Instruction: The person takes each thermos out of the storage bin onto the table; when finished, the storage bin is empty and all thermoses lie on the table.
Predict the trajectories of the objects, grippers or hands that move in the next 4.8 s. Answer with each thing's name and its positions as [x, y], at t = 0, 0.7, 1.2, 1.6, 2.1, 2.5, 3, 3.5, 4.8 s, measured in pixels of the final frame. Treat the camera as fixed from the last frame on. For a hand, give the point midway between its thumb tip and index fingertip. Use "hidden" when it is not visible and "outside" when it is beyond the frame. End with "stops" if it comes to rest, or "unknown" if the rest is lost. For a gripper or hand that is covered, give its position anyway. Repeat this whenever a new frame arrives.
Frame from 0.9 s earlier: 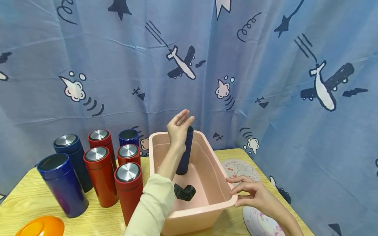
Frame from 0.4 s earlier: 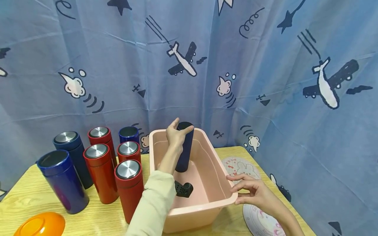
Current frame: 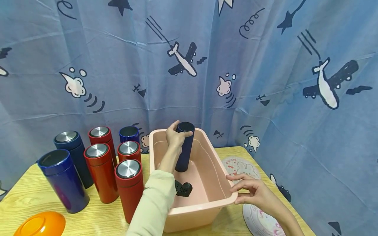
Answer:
matte dark blue thermos with black top: [184, 148] [184, 150] [186, 151] [197, 149] [194, 155] [185, 157] [169, 154] [154, 154] [129, 183]
left hand: [192, 126] [194, 132] [199, 132] [208, 127] [203, 124] [192, 119] [174, 112] [160, 111] [133, 134]

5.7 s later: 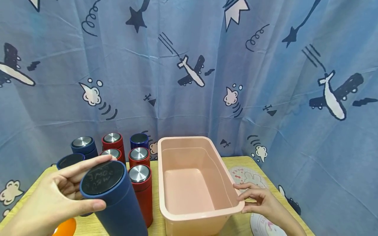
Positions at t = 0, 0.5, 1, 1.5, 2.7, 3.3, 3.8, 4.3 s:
matte dark blue thermos with black top: [118, 210] [103, 214] [89, 214] [85, 212] [90, 209] [101, 205] [108, 203] hidden
left hand: [115, 173] [99, 183] [90, 185] [84, 184] [95, 180] [106, 180] [113, 180] unknown

